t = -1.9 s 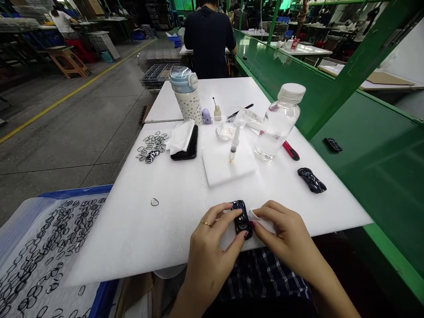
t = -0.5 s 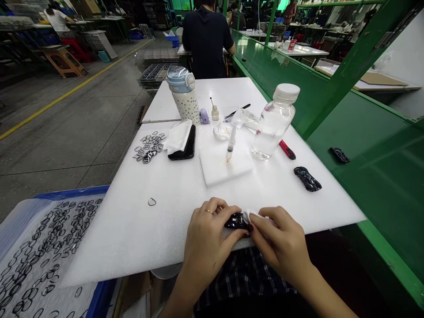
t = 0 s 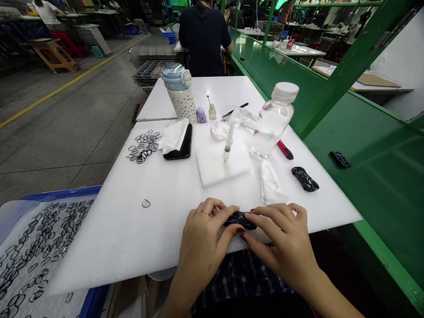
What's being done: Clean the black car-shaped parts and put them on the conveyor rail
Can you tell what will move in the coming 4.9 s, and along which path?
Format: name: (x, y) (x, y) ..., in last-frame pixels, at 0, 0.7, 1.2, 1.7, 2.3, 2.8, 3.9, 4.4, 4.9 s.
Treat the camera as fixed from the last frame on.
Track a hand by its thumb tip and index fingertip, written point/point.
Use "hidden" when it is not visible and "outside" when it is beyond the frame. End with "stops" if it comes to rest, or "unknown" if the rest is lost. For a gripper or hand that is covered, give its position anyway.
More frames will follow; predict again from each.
black car-shaped part: (240, 220) (302, 206) outside outside hidden hidden hidden hidden hidden
black car-shaped part: (340, 160) (340, 160) (340, 160) (287, 183) (230, 238) (232, 229) (229, 222) stops
clear plastic syringe: (228, 143) (228, 143) (228, 143) (228, 143) (233, 144) (220, 166) (280, 196) (281, 201) (280, 206)
left hand: (237, 221)/(239, 209) (243, 232)/(234, 201) (236, 224)/(235, 209) (235, 227)/(231, 196) (230, 247)/(234, 211) (240, 235)/(234, 209) (241, 225)/(235, 211) stops
right hand: (249, 227)/(248, 218) (311, 218)/(323, 190) (362, 188)/(372, 180) (298, 197)/(299, 173) (222, 149)/(225, 155) (211, 172)/(218, 180) (316, 176)/(274, 222) (314, 182)/(273, 228) (312, 187)/(273, 230)

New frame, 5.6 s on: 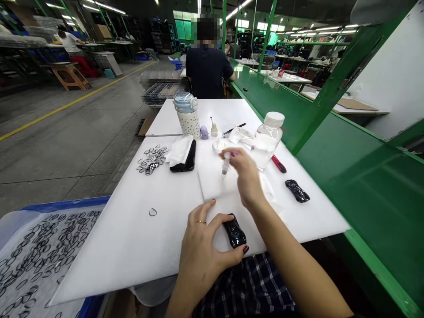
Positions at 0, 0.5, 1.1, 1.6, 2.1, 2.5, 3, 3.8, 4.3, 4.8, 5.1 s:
white wiping tissue: (269, 191) (270, 200) (300, 195) (284, 102) (297, 145) (301, 160) (303, 162) (303, 162) (265, 113) (274, 117) (302, 142)
clear bottle with white cap: (268, 141) (268, 141) (268, 141) (268, 141) (308, 138) (331, 136) (333, 138) (327, 137) (259, 142) stops
left hand: (238, 245)/(235, 220) (236, 244)/(234, 218) (235, 243)/(234, 216) (232, 243)/(233, 217) (232, 245)/(232, 217) (229, 239)/(231, 215) (231, 238)/(231, 213) (231, 238)/(230, 214) (232, 244)/(232, 216) (233, 243)/(232, 216) (217, 251)/(219, 224)
right hand: (236, 148)/(226, 154) (267, 177)/(269, 182) (321, 171)/(310, 174) (284, 109)/(279, 108) unknown

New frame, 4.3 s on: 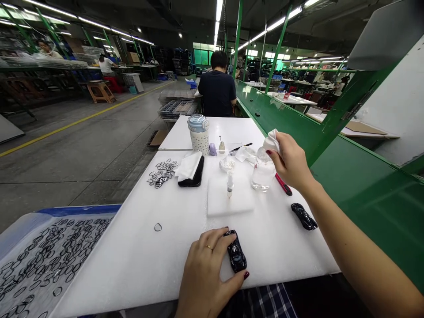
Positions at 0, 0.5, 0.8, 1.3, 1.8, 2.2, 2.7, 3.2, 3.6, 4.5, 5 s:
white wiping tissue: (272, 141) (280, 145) (307, 169) (318, 210) (278, 255) (256, 246) (267, 245) (282, 260) (265, 254) (235, 260) (234, 259)
small black-rimmed window piece: (158, 227) (158, 227) (158, 227) (161, 228) (192, 239) (219, 248) (220, 249) (220, 249) (219, 251) (221, 257) (223, 257)
left hand: (235, 270)/(236, 239) (236, 269)/(236, 238) (219, 277)/(222, 247) (158, 229)/(166, 224) (190, 243)/(189, 234) (217, 243)/(223, 242) (218, 245)/(223, 244) (218, 245)/(223, 242) (216, 248)/(222, 245) (223, 258)/(221, 251) (221, 256)/(221, 250)
right hand: (269, 151)/(268, 136) (277, 135)/(279, 137) (319, 149)/(321, 154) (338, 187)/(337, 194) (266, 250)/(269, 256) (253, 251)/(247, 249) (266, 246)/(258, 240) (250, 268)/(239, 259) (269, 259)/(262, 250) (237, 268)/(226, 259) (240, 268)/(229, 261)

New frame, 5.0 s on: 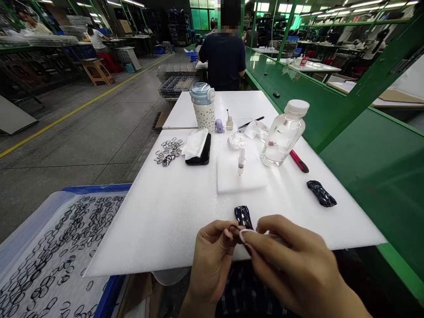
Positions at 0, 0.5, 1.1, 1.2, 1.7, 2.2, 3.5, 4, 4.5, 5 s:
white wiping tissue: (249, 234) (243, 229) (267, 257) (267, 258) (296, 217) (290, 224) (269, 224) (262, 224) stops
left hand: (234, 231)/(233, 225) (236, 234)/(233, 226) (244, 239)/(247, 230) (242, 239)/(246, 232) (228, 234)/(232, 228) (230, 234)/(232, 228) (239, 237)/(238, 229) (243, 233)/(245, 217) (238, 229)/(245, 216) (242, 235)/(247, 209)
right hand: (257, 244)/(244, 236) (250, 244)/(235, 233) (244, 235)/(243, 240) (243, 236)/(245, 245) (308, 191)/(304, 195) (296, 211)/(295, 217) (272, 230)/(266, 230) (259, 227)/(256, 229) (257, 226)/(256, 228) (263, 227)/(259, 228)

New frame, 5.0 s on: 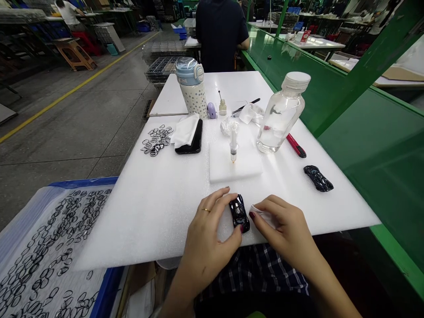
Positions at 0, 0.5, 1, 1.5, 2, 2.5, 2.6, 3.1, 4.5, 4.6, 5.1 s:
black car-shaped part: (239, 213) (242, 214) (241, 215) (241, 216) (242, 216) (241, 215) (241, 215) (243, 216) (395, 198) (407, 212) outside
black car-shaped part: (318, 178) (318, 178) (318, 178) (318, 178) (318, 178) (318, 178) (318, 178) (318, 178) (318, 178) (318, 178) (267, 181)
white wiping tissue: (258, 211) (257, 216) (255, 217) (254, 216) (262, 216) (255, 215) (254, 216) (260, 210) (280, 181) stops
left hand: (235, 224)/(240, 197) (244, 223)/(243, 201) (238, 215)/(243, 201) (235, 217)/(243, 201) (235, 217)/(244, 203) (235, 218)/(243, 202) (235, 217)/(243, 202) (238, 216)/(243, 205) (237, 214)/(236, 197) (238, 215)/(238, 199) (232, 215)/(226, 183)
right hand: (256, 214)/(253, 215) (266, 225)/(257, 216) (262, 224)/(253, 217) (259, 224)/(250, 218) (267, 224)/(257, 217) (260, 224)/(251, 218) (259, 225)/(251, 220) (266, 218)/(258, 209) (383, 198)/(404, 179) (392, 201)/(411, 187) (275, 197)/(272, 172)

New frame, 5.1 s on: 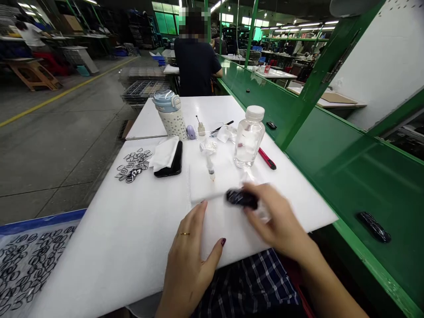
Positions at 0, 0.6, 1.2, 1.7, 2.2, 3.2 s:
black car-shaped part: (242, 198) (222, 242) (225, 231) stops
clear plastic syringe: (211, 167) (215, 172) (265, 203) (259, 205) (258, 208) (274, 211)
left hand: (215, 236)/(206, 205) (223, 261)/(229, 227) (231, 238)/(229, 223) (231, 239)/(228, 225) (233, 239)/(229, 224) (235, 242)/(229, 222)
right hand: (251, 211)/(245, 189) (206, 175)/(205, 184) (294, 182)/(261, 228) (280, 188)/(260, 229) (286, 186)/(257, 232) (306, 175)/(270, 233)

